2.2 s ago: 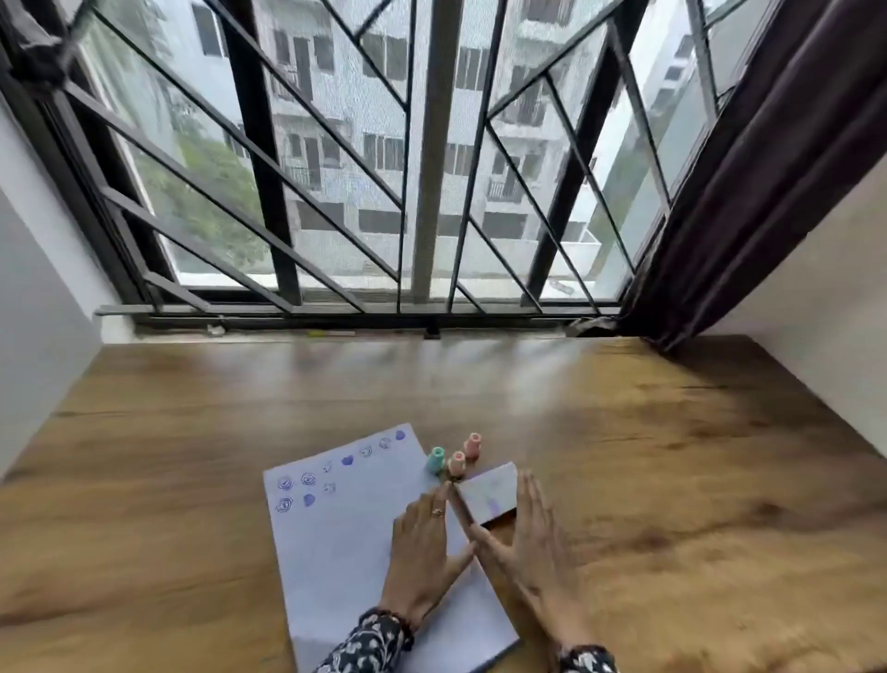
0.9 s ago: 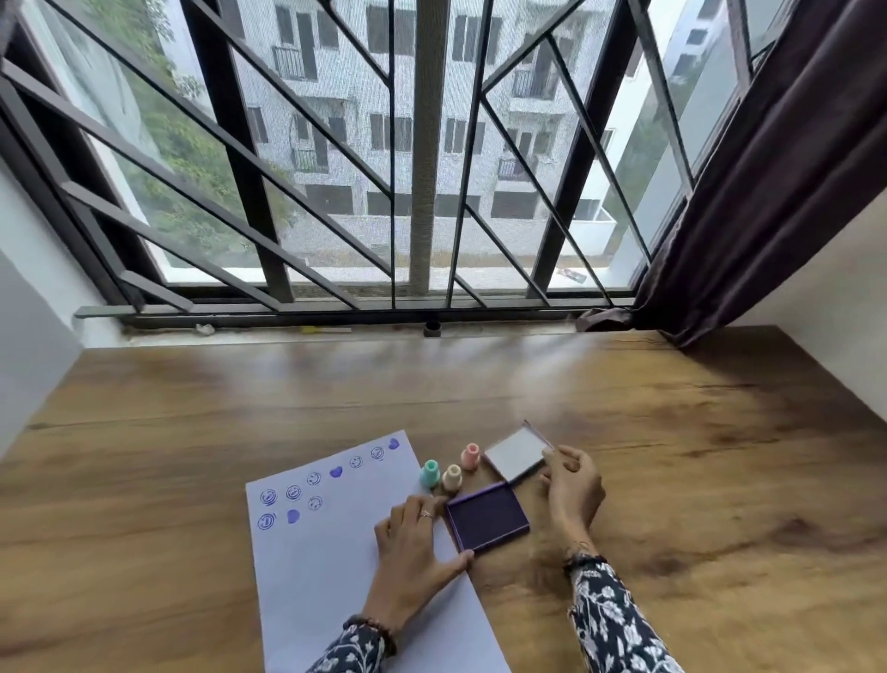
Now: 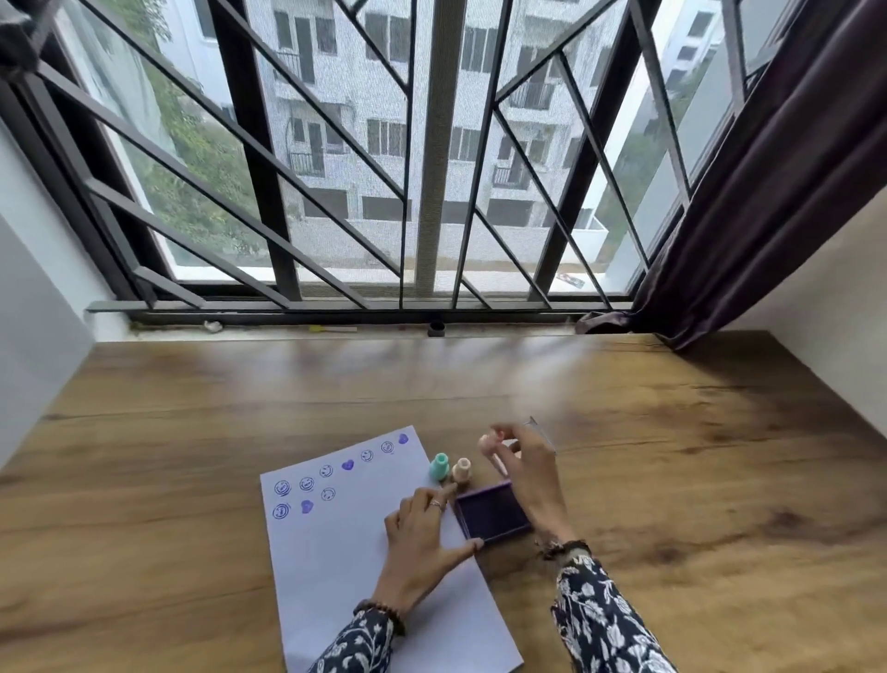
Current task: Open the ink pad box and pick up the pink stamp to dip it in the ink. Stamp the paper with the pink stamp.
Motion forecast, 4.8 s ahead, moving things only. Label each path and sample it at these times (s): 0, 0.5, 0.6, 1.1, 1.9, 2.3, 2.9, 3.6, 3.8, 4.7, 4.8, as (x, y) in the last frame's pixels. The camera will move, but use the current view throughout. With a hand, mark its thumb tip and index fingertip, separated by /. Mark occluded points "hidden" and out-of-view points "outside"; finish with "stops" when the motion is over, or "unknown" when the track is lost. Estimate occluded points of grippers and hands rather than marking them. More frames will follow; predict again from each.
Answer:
pink stamp: (489, 444) (499, 500) (500, 503) (484, 494) (522, 510) (534, 515) (523, 513) (518, 512) (521, 511) (344, 486) (343, 485)
pink stamp cap: hidden hidden hidden (473, 494) (436, 491) stops
left hand: (482, 533)/(459, 478) (496, 501)/(494, 488) (495, 501)/(496, 489) (480, 502)/(477, 477) (445, 501)/(443, 487) (463, 527)/(437, 484) (477, 548)/(450, 493) (476, 546)/(452, 493) (474, 539)/(445, 481) (295, 553)/(258, 504) (295, 552)/(258, 503)
right hand: (485, 440)/(485, 431) (501, 500)/(497, 488) (502, 498)/(496, 491) (494, 485)/(486, 483) (534, 499)/(514, 503) (540, 512)/(536, 505) (525, 500)/(518, 506) (524, 498)/(516, 506) (518, 502)/(513, 504) (341, 477)/(344, 479) (341, 473)/(345, 478)

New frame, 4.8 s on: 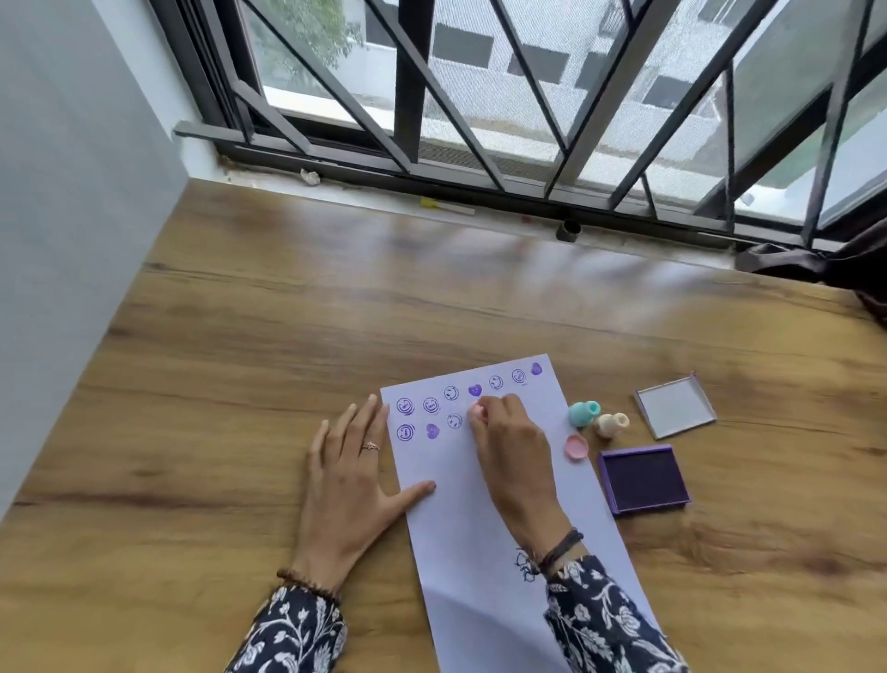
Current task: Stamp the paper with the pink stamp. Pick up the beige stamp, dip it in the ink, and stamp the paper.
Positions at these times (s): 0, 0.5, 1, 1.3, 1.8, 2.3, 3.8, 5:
pink stamp: (475, 412) (474, 416) (507, 397) (596, 437) (638, 473) (648, 468) (641, 415) (638, 417)
pink stamp cap: (577, 447) (577, 447) (577, 447) (577, 447) (579, 458) (600, 469) hidden hidden
beige stamp: (611, 425) (611, 425) (611, 425) (611, 425) (611, 425) (611, 425) (611, 425) (673, 469)
left hand: (430, 480)/(382, 412) (429, 481)/(383, 408) (436, 480)/(383, 409) (431, 460)/(399, 403) (590, 451)/(579, 436) (612, 480)/(620, 462) (582, 469)/(582, 445) (673, 482)/(670, 456)
right hand: (481, 403)/(480, 406) (480, 397)/(481, 403) (503, 396)/(502, 398) (604, 439)/(593, 444) (643, 473)/(633, 473) (655, 467)/(645, 461) (656, 409)/(648, 404) (705, 465)/(669, 462)

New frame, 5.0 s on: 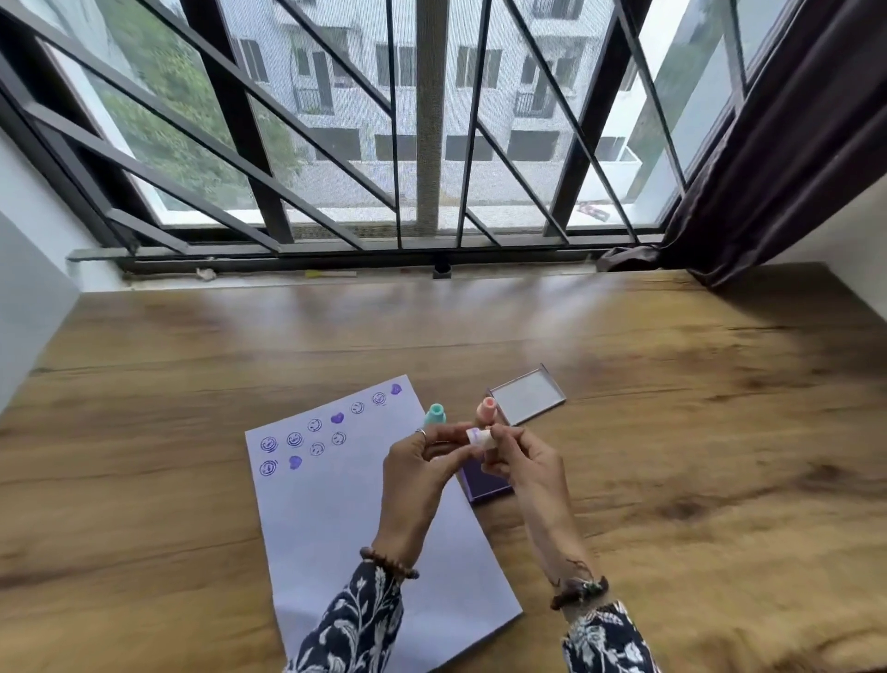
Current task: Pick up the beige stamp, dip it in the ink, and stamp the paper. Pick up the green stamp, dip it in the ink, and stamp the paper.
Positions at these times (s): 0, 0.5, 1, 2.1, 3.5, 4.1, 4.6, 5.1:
beige stamp: (482, 440) (535, 450) (529, 461) (518, 454) (350, 428) (407, 426) (488, 467) (462, 456)
stamp cap with orange inside: (471, 440) (435, 455) (435, 459) (435, 459) hidden hidden (434, 457) (444, 456)
left hand: (480, 450)/(475, 428) (445, 464)/(445, 435) (482, 498)/(460, 439) (431, 493)/(403, 426) (310, 517)/(250, 457) (317, 501)/(258, 444) (441, 464)/(443, 445) (445, 454)/(451, 449)
right hand: (493, 426)/(475, 434) (547, 451)/(541, 444) (526, 450)/(529, 459) (520, 443)/(518, 455) (365, 418)/(360, 421) (405, 427)/(403, 426) (487, 468)/(481, 466) (461, 462)/(456, 439)

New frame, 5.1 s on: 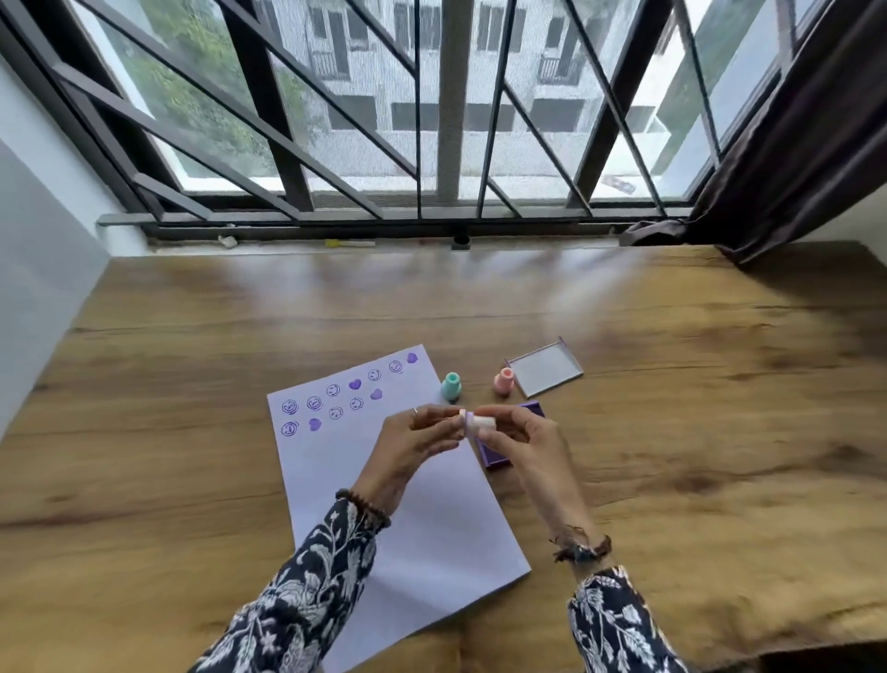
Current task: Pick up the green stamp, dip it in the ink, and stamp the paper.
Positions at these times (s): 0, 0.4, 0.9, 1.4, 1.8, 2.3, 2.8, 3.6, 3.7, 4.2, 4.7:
beige stamp: (480, 423) (484, 410) (481, 395) stops
green stamp: (450, 386) (450, 386) (450, 385) (454, 396) (475, 399) (552, 415) (537, 417) (535, 414) (534, 414) (399, 386) (400, 382)
stamp cap with yellow-green inside: hidden hidden hidden hidden (465, 399) (445, 417) (442, 420) (437, 427) stops
left hand: (463, 420)/(469, 415) (468, 409)/(472, 403) (460, 388)/(440, 362) (464, 404)/(455, 373) (475, 411)/(460, 371) (461, 432)/(453, 383) (492, 464)/(474, 408) (486, 464)/(463, 400) (457, 455)/(433, 395) (346, 460)/(298, 401) (348, 465)/(302, 406)
right hand: (478, 429)/(474, 407) (475, 411)/(478, 396) (486, 387)/(485, 385) (453, 391)/(457, 359) (486, 383)/(475, 382) (556, 412)/(558, 405) (536, 412)/(539, 405) (533, 411)/(537, 402) (531, 406)/(533, 398) (393, 385)/(398, 374) (403, 377)/(405, 372)

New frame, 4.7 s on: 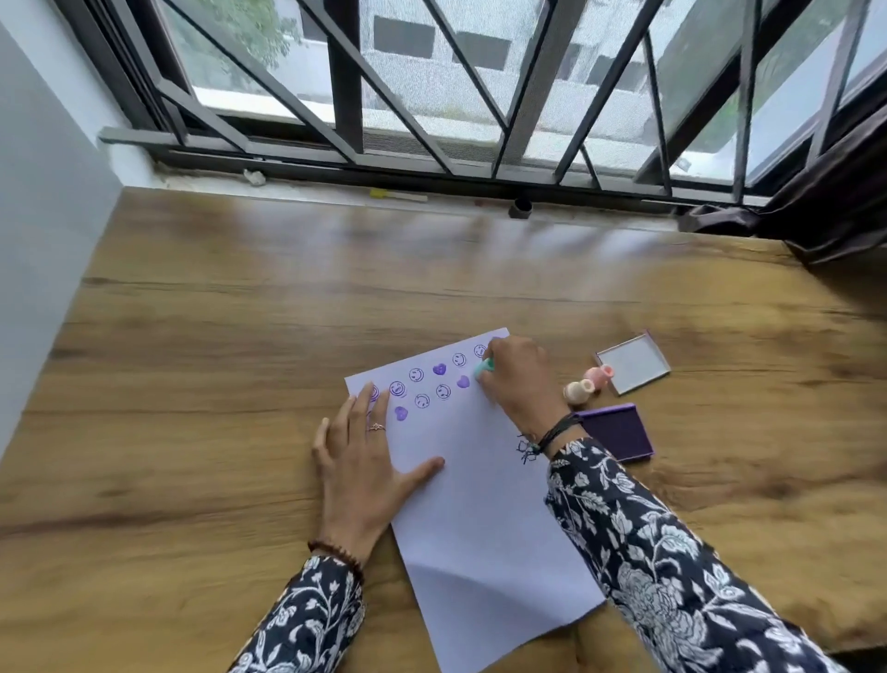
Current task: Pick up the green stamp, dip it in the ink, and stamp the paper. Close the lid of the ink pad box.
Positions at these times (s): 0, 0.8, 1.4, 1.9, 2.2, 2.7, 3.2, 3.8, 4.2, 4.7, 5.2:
white ink pad lid: (633, 364) (633, 364) (633, 364) (633, 364) (633, 364) (633, 364) (627, 363) (643, 367) (646, 434) (611, 442) (610, 462)
green stamp: (484, 369) (519, 364) (591, 417) (587, 410) (592, 411) (561, 369) (580, 370) stops
stamp cap with yellow-green inside: (533, 424) (533, 424) (532, 419) (569, 408) (574, 409) hidden hidden hidden hidden hidden hidden
left hand: (439, 460)/(382, 392) (440, 450)/(382, 380) (539, 423)/(544, 411) (567, 406)/(564, 398) (572, 411)/(574, 398) (559, 383)/(557, 366) (539, 375)/(539, 365) (547, 385)/(549, 368) (595, 479)/(572, 408) (587, 466)/(569, 405) (583, 471)/(572, 406)
right hand: (494, 366)/(491, 359) (507, 365)/(512, 364) (596, 415)/(588, 410) (588, 413)/(593, 400) (588, 410)/(593, 399) (589, 370)/(586, 355) (677, 370)/(676, 369) (700, 367)/(696, 369) (648, 463)/(645, 469) (592, 462)/(619, 433) (590, 475)/(629, 444)

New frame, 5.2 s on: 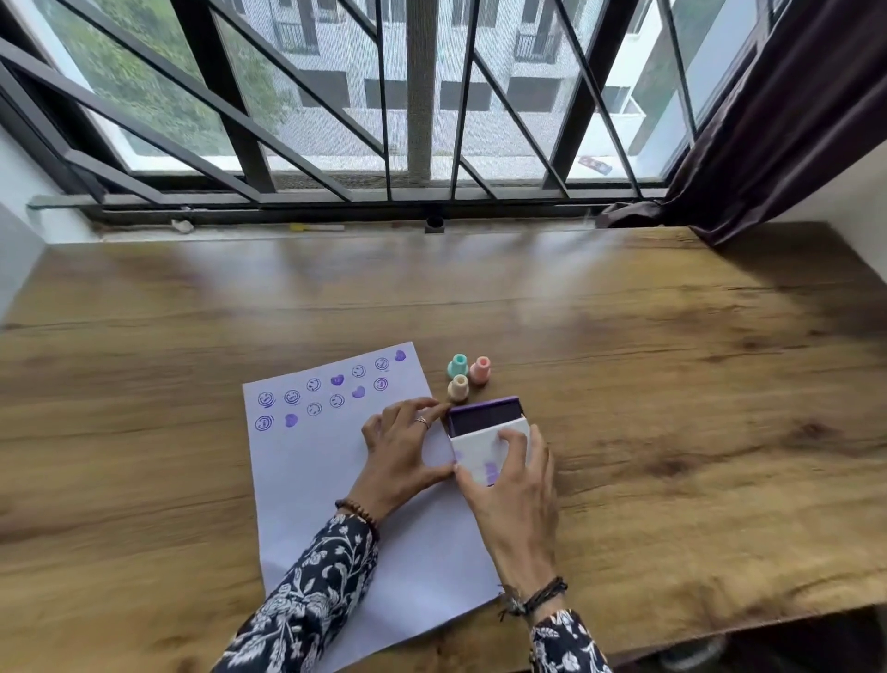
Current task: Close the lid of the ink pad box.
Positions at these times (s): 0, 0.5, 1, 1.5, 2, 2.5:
white ink pad lid: (491, 451) (485, 434) (486, 435) (484, 434) stops
purple ink pad: (486, 419) (483, 412) (483, 409) stops
right hand: (458, 463)/(502, 430) (460, 446)/(517, 399) (459, 448)/(522, 400) (459, 447)/(518, 395) stops

